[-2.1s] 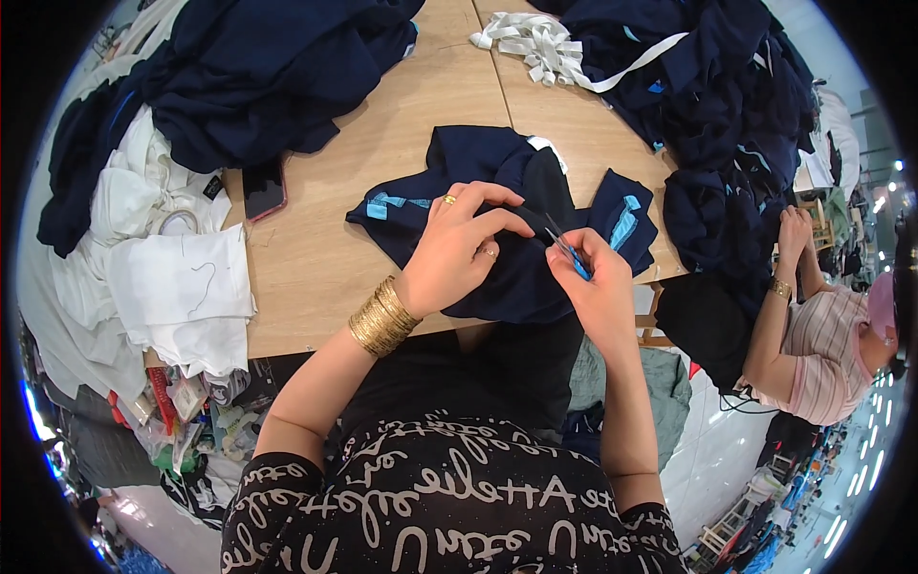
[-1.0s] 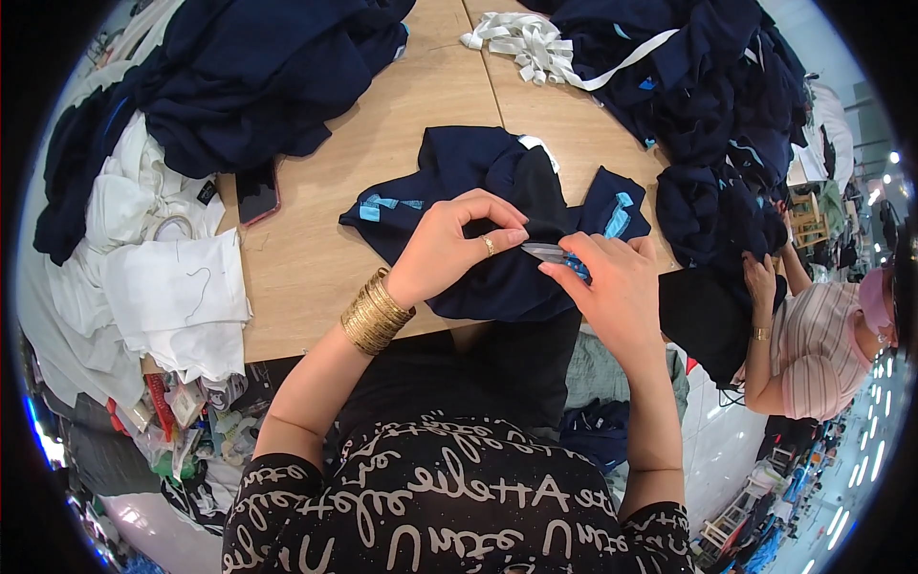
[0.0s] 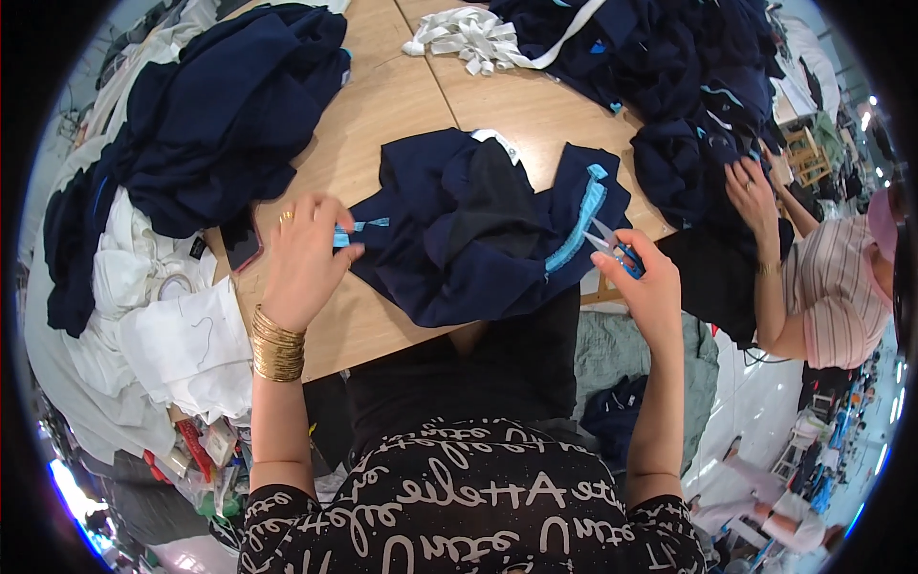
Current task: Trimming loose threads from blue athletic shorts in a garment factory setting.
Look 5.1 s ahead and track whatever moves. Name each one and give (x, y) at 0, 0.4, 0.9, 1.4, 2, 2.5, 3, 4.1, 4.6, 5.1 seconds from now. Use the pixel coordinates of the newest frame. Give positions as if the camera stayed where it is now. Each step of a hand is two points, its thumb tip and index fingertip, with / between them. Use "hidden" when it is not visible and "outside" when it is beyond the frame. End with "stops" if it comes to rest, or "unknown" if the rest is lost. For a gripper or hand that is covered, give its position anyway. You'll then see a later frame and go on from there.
navy athletic shorts with light blue trim: (485, 227) (485, 227) (511, 213) (520, 211) (530, 224) stops
blue thread snips: (617, 250) (590, 268) (543, 284) (555, 249) (615, 250) (597, 261) (597, 260) (622, 254) (631, 253) (610, 268)
left hand: (367, 249)/(361, 229) (512, 270)/(507, 260) (502, 249)/(505, 249) (495, 246)/(497, 235) (558, 237)/(556, 238) (566, 229)/(563, 238) (569, 228)/(568, 236) (557, 227)/(556, 232) (573, 248)/(570, 244) (569, 243)/(566, 244)
right hand: (592, 258)/(609, 243) (563, 275)/(579, 253) (515, 284)/(535, 258) (533, 255)/(550, 241) (586, 253)/(606, 236) (584, 266)/(605, 256) (582, 265)/(605, 255) (585, 255)/(589, 244) (593, 253)/(599, 243) (591, 274)/(612, 261)

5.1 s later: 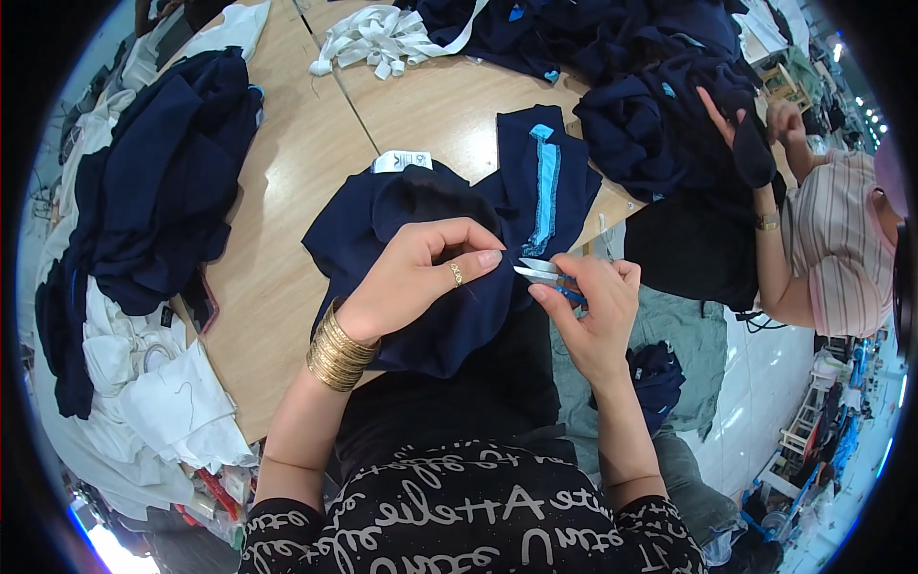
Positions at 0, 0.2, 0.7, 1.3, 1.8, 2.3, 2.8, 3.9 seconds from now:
navy athletic shorts with light blue trim: (450, 244) (450, 246) (447, 249) (429, 256) (421, 261) (414, 268) (418, 266) (419, 261)
blue thread snips: (554, 278) (547, 281) (570, 262) (531, 266) (544, 294) (528, 278) (517, 286) (515, 287)
left hand: (494, 262)/(494, 261) (494, 263)/(498, 261) (487, 266)/(492, 263) (414, 288)/(425, 278) (441, 296)/(451, 275) (432, 289)/(447, 278) (432, 286)/(449, 275) (443, 290)/(455, 283)
right hand: (530, 290)/(556, 270) (524, 291)/(550, 270) (543, 278)/(562, 255) (486, 272)/(486, 249) (490, 284)/(495, 261) (498, 305)/(522, 262) (494, 305)/(522, 281) (496, 302)/(525, 277)

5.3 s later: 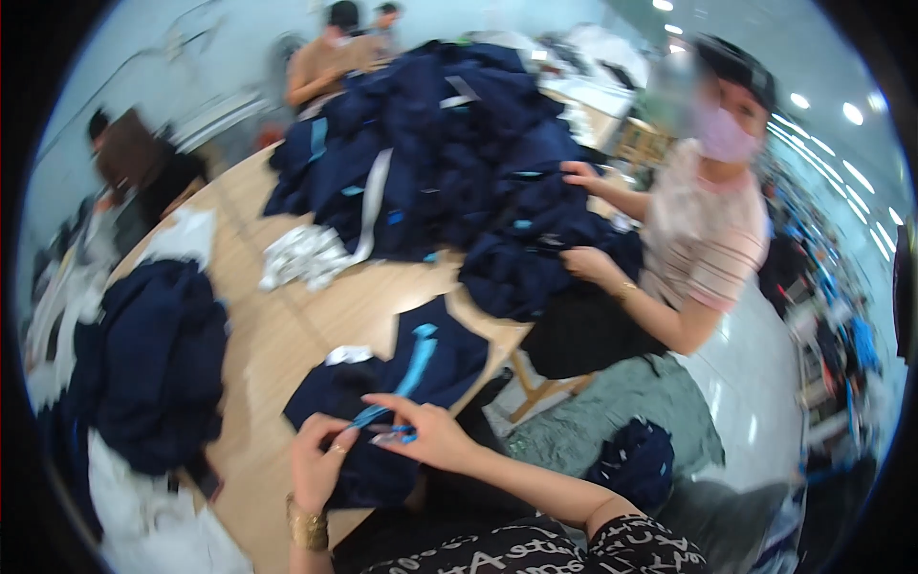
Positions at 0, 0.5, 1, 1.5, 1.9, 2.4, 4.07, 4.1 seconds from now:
navy athletic shorts with light blue trim: (380, 405) (361, 418) (358, 397) (359, 397) (360, 396) (353, 399) (367, 382) (367, 382)
blue thread snips: (396, 433) (378, 397) (380, 381) (382, 383) (382, 382) (378, 389) (359, 410) (359, 410)
left hand: (352, 433)/(348, 432) (276, 514)/(267, 507) (237, 559)/(209, 547) unknown
right hand: (381, 443)/(370, 400) (379, 402)/(369, 389) (373, 383)/(373, 363) (374, 383)/(372, 367) (376, 384)/(372, 368) (369, 389)/(366, 374) (360, 408)/(350, 393) (360, 408)/(350, 393)

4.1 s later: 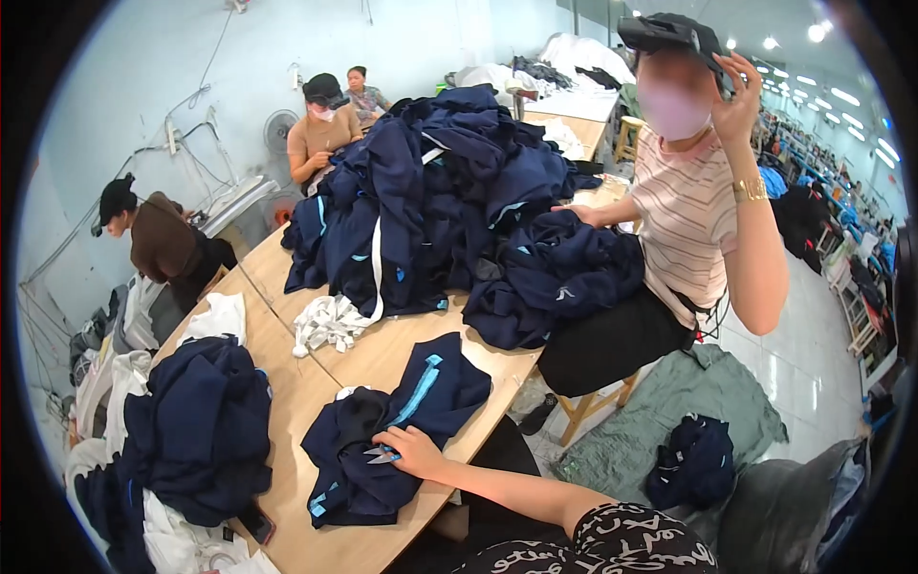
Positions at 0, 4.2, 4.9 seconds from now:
blue thread snips: (386, 453) (388, 455) (485, 361)
right hand: (386, 452)/(375, 440) (388, 456)/(377, 441) (437, 391)/(432, 374)

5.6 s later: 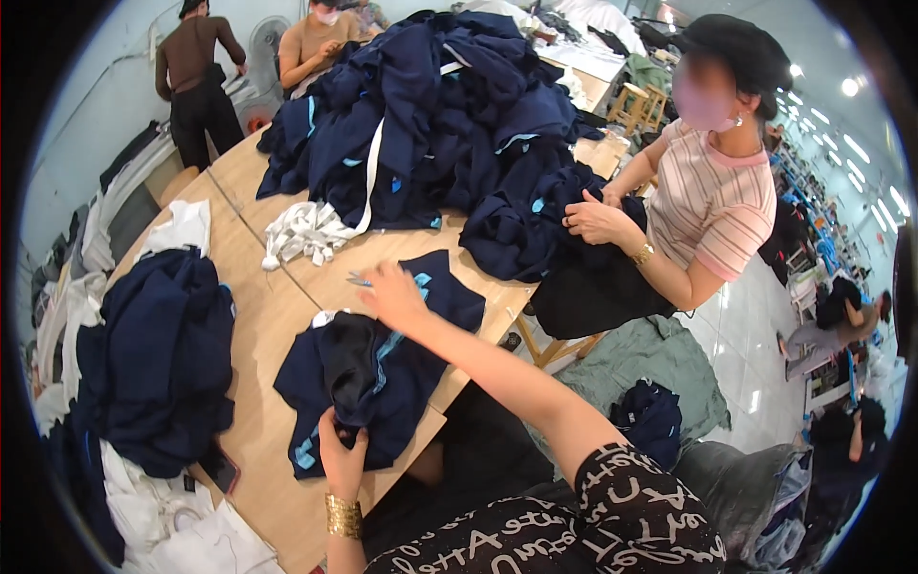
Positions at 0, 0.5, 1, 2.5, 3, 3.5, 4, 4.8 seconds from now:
navy athletic shorts with light blue trim: (370, 370) (384, 393) (374, 365) (364, 415) (363, 432) (370, 438) stops
blue thread snips: (364, 283) (356, 307) stops
left hand: (363, 431)/(338, 407) (341, 462)/(305, 428) (260, 440)/(260, 425) (331, 412)/(313, 404) (331, 439)/(321, 420) (350, 439)/(335, 435) (359, 440)/(337, 443) (359, 445)/(339, 427)
right hand: (364, 295)/(368, 281) (380, 395)/(381, 386) (446, 299)/(437, 275) (391, 408)/(386, 390) (360, 413)/(336, 402) (371, 425)/(365, 412) (365, 427)/(359, 423) (371, 406)/(373, 409)

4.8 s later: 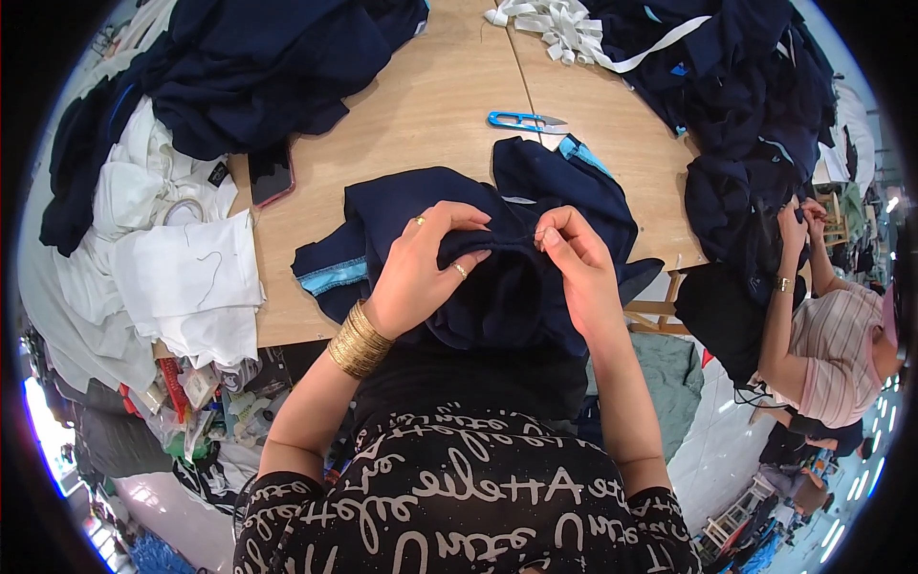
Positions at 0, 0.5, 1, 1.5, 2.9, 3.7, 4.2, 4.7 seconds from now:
navy athletic shorts with light blue trim: (476, 254) (478, 245) (494, 246) (482, 253) (487, 249) (479, 248) (472, 250) (489, 250)
blue thread snips: (525, 122) (525, 122) (538, 114) (577, 124) (546, 234) (524, 236) (590, 242) (561, 263)
left hand: (482, 257)/(480, 222) (511, 241)/(504, 231) (491, 232)/(481, 226) (487, 229)/(472, 225) (479, 216)/(468, 217) (482, 217)/(478, 216) (309, 224)/(294, 193) (499, 244)/(490, 254)
right hand: (544, 231)/(538, 235) (521, 220)/(521, 216) (500, 122)/(518, 124) (577, 121)/(602, 68) (539, 249)/(568, 244) (517, 249)/(552, 244) (571, 248)/(581, 237) (518, 268)/(522, 267)

